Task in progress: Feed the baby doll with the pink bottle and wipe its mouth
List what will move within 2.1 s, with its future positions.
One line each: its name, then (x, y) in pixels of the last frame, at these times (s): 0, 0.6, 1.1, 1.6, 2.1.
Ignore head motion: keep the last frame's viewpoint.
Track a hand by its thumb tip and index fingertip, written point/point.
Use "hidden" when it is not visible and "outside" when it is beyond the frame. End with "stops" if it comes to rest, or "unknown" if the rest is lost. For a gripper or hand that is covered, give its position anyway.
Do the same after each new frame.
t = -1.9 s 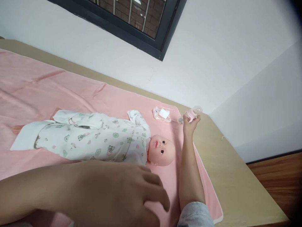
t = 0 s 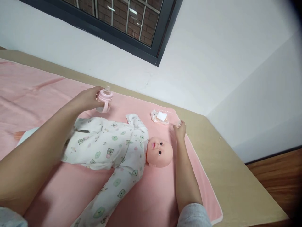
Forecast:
pink baby bottle: (103, 99) (98, 104) (95, 104) (100, 108) (100, 108)
left hand: (107, 103)/(106, 92) (101, 108)/(98, 99) (103, 110)/(93, 94) (118, 102)/(115, 96) (147, 120)/(143, 123)
right hand: (174, 125)/(181, 120) (176, 126)/(180, 126) (176, 126)/(180, 126) (178, 125)/(180, 122) (170, 126)/(169, 120)

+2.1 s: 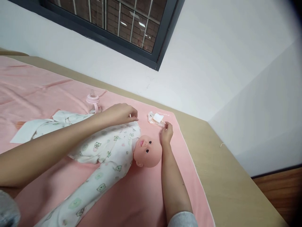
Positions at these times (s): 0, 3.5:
left hand: (137, 119)/(134, 121) (134, 98)/(137, 104)
right hand: (165, 128)/(165, 122) (119, 136)/(121, 129)

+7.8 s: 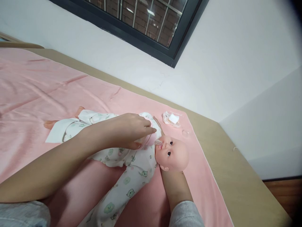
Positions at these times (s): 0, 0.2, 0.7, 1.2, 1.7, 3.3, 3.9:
right hand: (158, 164)/(157, 164) (163, 171)/(162, 173) (162, 170)/(163, 171) (167, 172)/(167, 173) (159, 169)/(157, 168) unknown

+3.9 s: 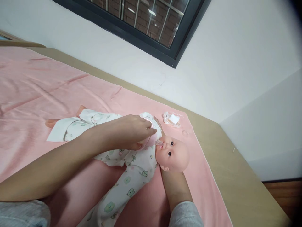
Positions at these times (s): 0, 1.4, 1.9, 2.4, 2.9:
pink baby bottle: (149, 139) (144, 124) (124, 99) (117, 102) (117, 102)
baby doll in printed pajamas: (129, 153) (127, 145) stops
left hand: (139, 139)/(150, 137) (136, 128)/(147, 121) (123, 104)/(127, 91) (121, 105)/(116, 95) (123, 104)/(115, 93)
right hand: (170, 173)/(169, 174) (157, 164)/(154, 158) (168, 170)/(164, 167) (158, 162)/(154, 158) (162, 168)/(157, 163)

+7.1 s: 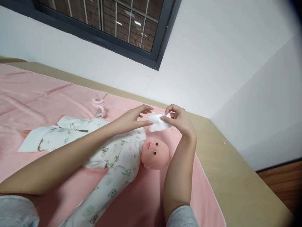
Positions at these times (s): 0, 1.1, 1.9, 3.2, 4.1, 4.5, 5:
white wipe: (159, 122) (139, 124) (140, 122) (145, 149) (145, 145) (145, 142) (147, 141)
left hand: (154, 123)/(154, 111) (138, 125)/(140, 124) (143, 119)/(146, 118) (142, 145)/(142, 149) (140, 141)/(138, 147) (140, 139)/(141, 145) (140, 137)/(147, 144)
right hand: (160, 119)/(167, 116) (142, 117)/(142, 106) (140, 116)/(140, 93) (157, 125)/(157, 125) stops

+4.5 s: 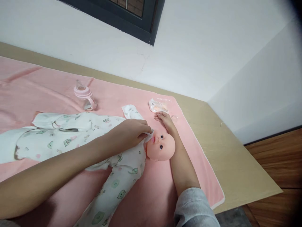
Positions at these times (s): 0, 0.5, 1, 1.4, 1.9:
white wipe: (149, 136) (150, 134) (151, 133) (152, 130) (154, 136)
left hand: (143, 133)/(144, 139) (142, 131)/(151, 137) (142, 130)/(152, 137) (140, 130)/(151, 136) (141, 135)/(156, 141)

